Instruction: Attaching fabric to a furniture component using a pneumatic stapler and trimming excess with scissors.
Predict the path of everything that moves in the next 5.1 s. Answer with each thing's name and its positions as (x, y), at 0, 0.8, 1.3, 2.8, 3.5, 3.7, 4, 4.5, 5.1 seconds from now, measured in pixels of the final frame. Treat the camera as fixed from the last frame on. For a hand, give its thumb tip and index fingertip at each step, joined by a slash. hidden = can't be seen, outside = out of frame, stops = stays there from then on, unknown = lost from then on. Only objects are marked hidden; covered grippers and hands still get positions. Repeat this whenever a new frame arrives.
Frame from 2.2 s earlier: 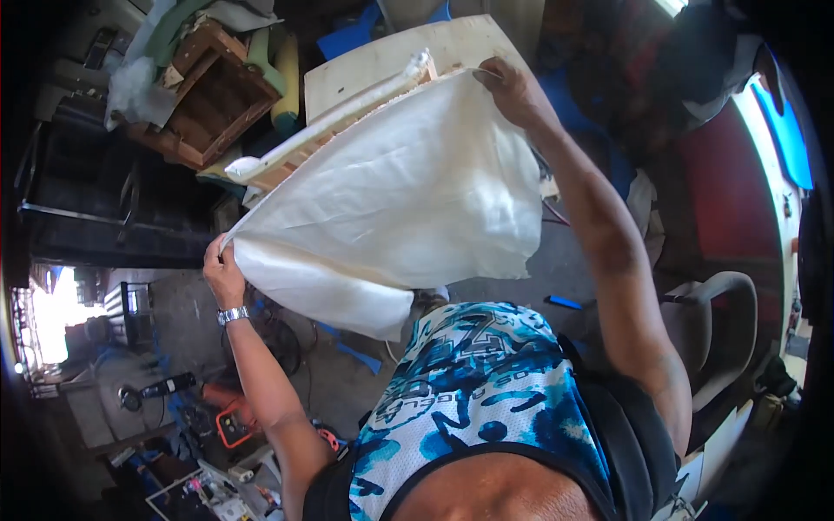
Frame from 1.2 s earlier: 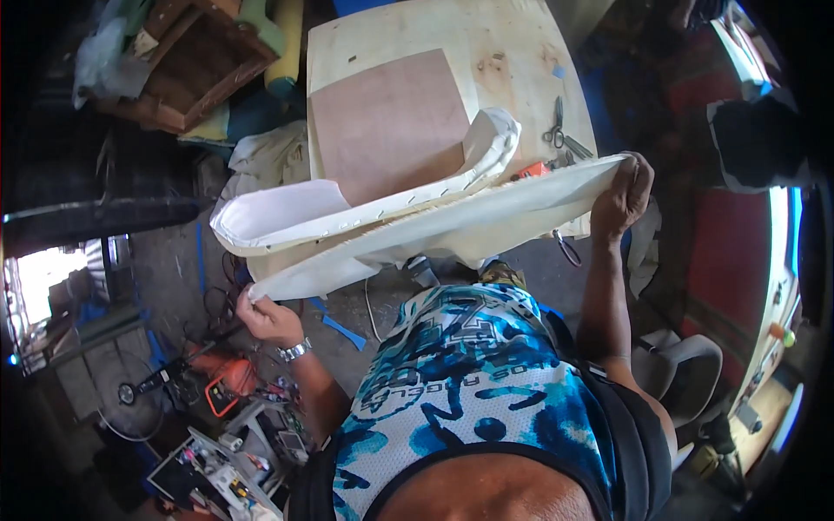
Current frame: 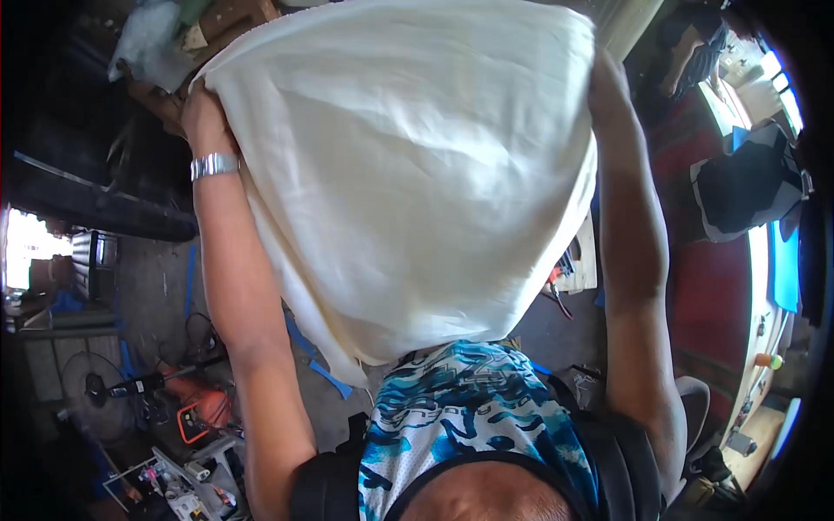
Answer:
white fabric sheet: (410, 169) (417, 137) (404, 155) (423, 164) (451, 190) (455, 189) (396, 172) (437, 157) (427, 158)
left hand: (200, 81)/(209, 78) (241, 50)/(243, 59) (210, 75)/(207, 75) (336, 6)/outside (311, 4)/(297, 2) (310, 12)/(295, 6) (333, 25)/(320, 11) (247, 36)/(257, 27) (264, 111)/(288, 109)
right hand: (577, 52)/(568, 48) (560, 6)/(555, 7) (592, 44)/(594, 36) (591, 213)/(569, 212) (524, 293)/(515, 304) (528, 287)/(521, 300) (561, 221)/(542, 220) (559, 120)/(534, 113) (592, 98)/(595, 98)

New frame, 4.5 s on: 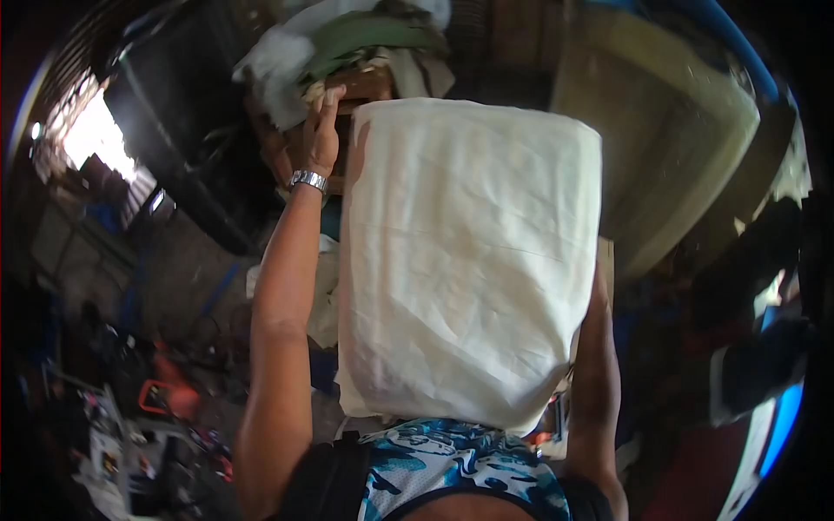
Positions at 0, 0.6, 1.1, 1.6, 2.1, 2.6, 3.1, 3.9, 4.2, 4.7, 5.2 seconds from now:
white fabric sheet: (469, 260) (459, 259) (439, 262) (456, 269) (457, 282) (424, 247) (433, 264) (407, 228) (433, 240) stops
left hand: (330, 99)/(343, 94) (331, 171)/(352, 178) (350, 141)/(338, 116) (336, 109)/(336, 92) (324, 101)/(326, 88) (385, 113)/(380, 101) (284, 213)/(300, 208) (361, 109)/(364, 101) (336, 116)/(345, 109) (324, 124)/(330, 114) (320, 139)/(325, 136)
right hand: (589, 243)/(569, 235) (626, 223)/(631, 224) (616, 241)/(620, 249) (501, 412)/(490, 400) (512, 416)/(508, 413) (487, 144)/(499, 107) (468, 86)/(500, 94) (440, 93)/(473, 94) (593, 82)/(573, 89) (578, 131)/(570, 135) (598, 153)/(597, 152)

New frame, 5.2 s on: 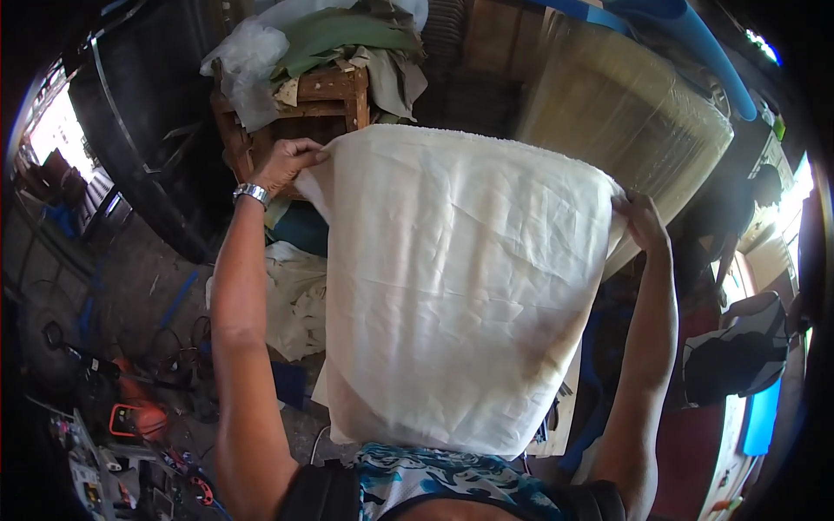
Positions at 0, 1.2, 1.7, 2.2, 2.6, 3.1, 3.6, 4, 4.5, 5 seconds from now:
white fabric sheet: (459, 287) (468, 280) (475, 281) (481, 285) (465, 275) (463, 279) (468, 276) (471, 272) (459, 271) (504, 298)
left hand: (323, 156)/(326, 151) (271, 129)/(274, 121) (275, 124)/(280, 108) (270, 138)/(272, 141) (277, 117)/(286, 121) (289, 123)/(299, 131) (278, 123)/(295, 118) (274, 110)/(305, 114) (313, 128)/(307, 137) (598, 176)/(582, 163)
right hand: (615, 199)/(609, 195) (642, 201)/(640, 194) (638, 203)/(635, 189) (635, 214)/(634, 213) (616, 190)/(607, 190) (623, 186)/(615, 186) (631, 184)/(621, 186) (629, 184)/(619, 184) (613, 184)/(602, 186) (602, 179)/(591, 183)

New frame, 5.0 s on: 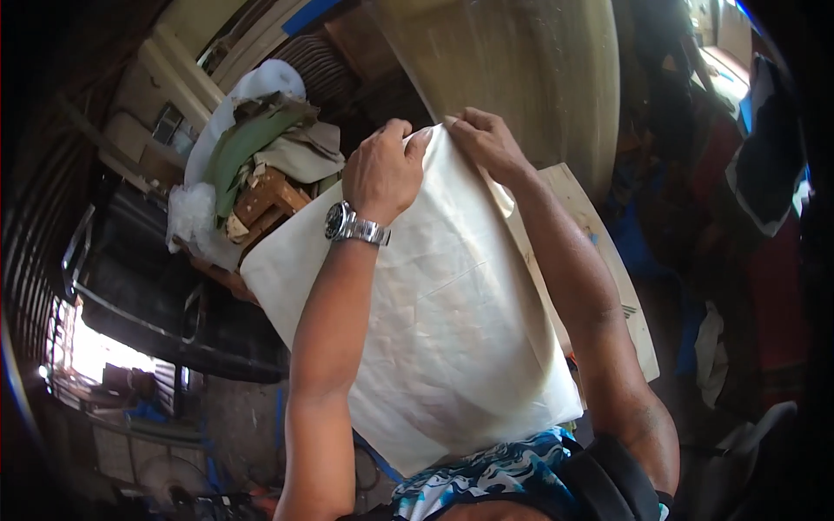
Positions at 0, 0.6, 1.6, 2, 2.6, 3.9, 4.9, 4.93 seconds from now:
white fabric sheet: (424, 306) (473, 260) (474, 264) (447, 265) (442, 291) (433, 301) (444, 282) (442, 284)
orange pneumatic stapler: (604, 365) (604, 365) (593, 347) (596, 365) (596, 273) (556, 134) (562, 119) (555, 121)
left hand: (416, 134)/(401, 134) (400, 140)/(392, 140) (364, 117)/(358, 106) (417, 138)/(388, 126) (417, 133)/(385, 123) (425, 122)/(390, 113) (409, 110)/(385, 114) (406, 107)/(384, 111)
right hand: (448, 119)/(446, 130) (516, 286)/(506, 260) (567, 350)/(582, 341) (580, 388)/(596, 372) (589, 305)/(596, 303) (551, 98)/(543, 147) (542, 109)/(539, 137) (527, 117)/(533, 136)

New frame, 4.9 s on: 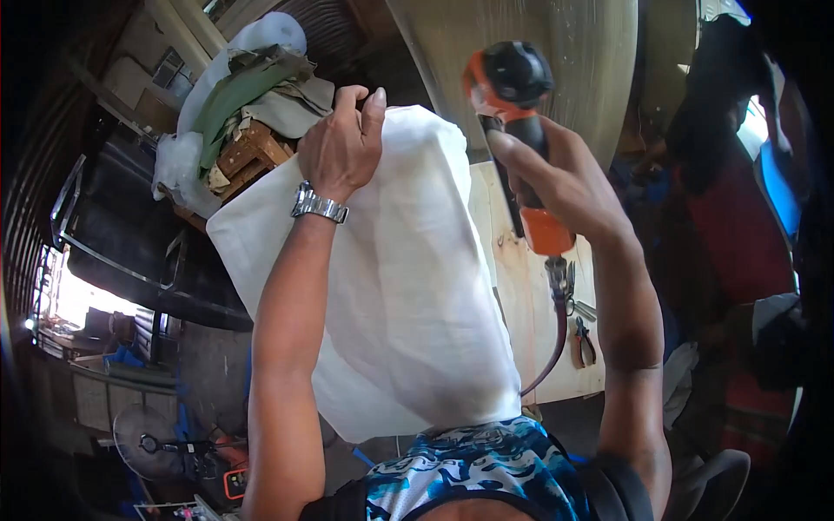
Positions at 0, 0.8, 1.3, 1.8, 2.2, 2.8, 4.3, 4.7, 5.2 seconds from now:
white fabric sheet: (391, 280) (261, 320) (329, 290) (273, 300) (250, 302) (266, 330) (310, 291) (359, 285) (380, 267)
orange pneumatic stapler: (519, 146) (462, 105) (472, 100) (472, 100) (478, 100) (473, 102) (472, 98) (463, 101) (430, 136)
left hand: (377, 98)/(358, 97) (194, 210)/(206, 182) (240, 249)/(241, 238) (195, 260)/(196, 253) (189, 277)/(182, 259) (174, 335)/(172, 327) (229, 232)/(238, 230) (249, 229)/(258, 221) (260, 213)/(271, 200)
right hand: (496, 130)/(507, 144) (417, 93)/(465, 109) (445, 82)/(475, 104) (447, 82)/(478, 107) (452, 82)/(481, 104) (449, 84)/(476, 105) (450, 81)/(476, 105) (435, 90)/(475, 109) (406, 89)/(454, 133)

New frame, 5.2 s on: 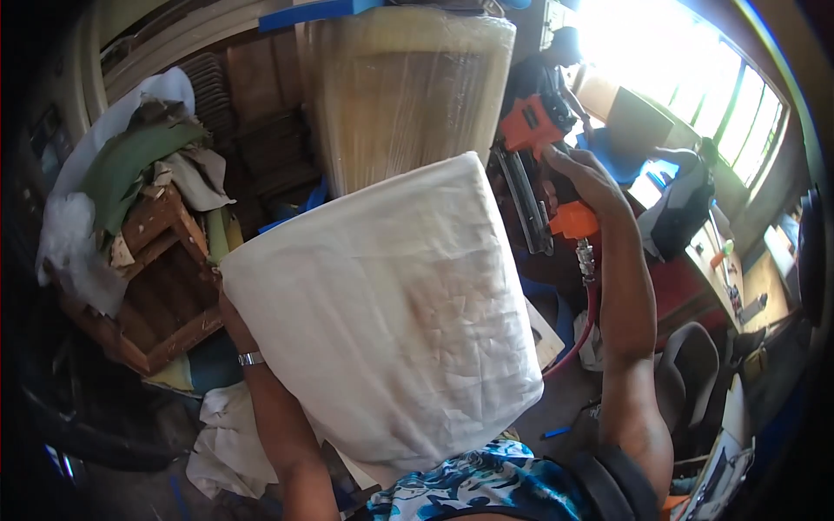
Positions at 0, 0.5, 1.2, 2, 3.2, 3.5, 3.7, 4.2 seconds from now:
white fabric sheet: (391, 313) (396, 307) (389, 316) (380, 333) (374, 338) (375, 344) (372, 343) (362, 349)
orange pneumatic stapler: (541, 169) (534, 180) (512, 186) (446, 216) (358, 287) (333, 278) (332, 286) (293, 300)
left hand: (229, 284)/(238, 267) (237, 287)/(235, 274) (237, 283)/(239, 273) (229, 282)/(243, 279) (241, 272)/(252, 280) (242, 273)/(257, 278) (244, 271)/(256, 276) (234, 269)/(249, 265)
right hand: (548, 144)/(544, 169) (546, 145)/(534, 182) (523, 154)/(517, 193) (453, 179)/(458, 217) (378, 262)/(396, 286) (321, 253)/(351, 273) (312, 261)/(349, 281) (258, 286)/(308, 289)

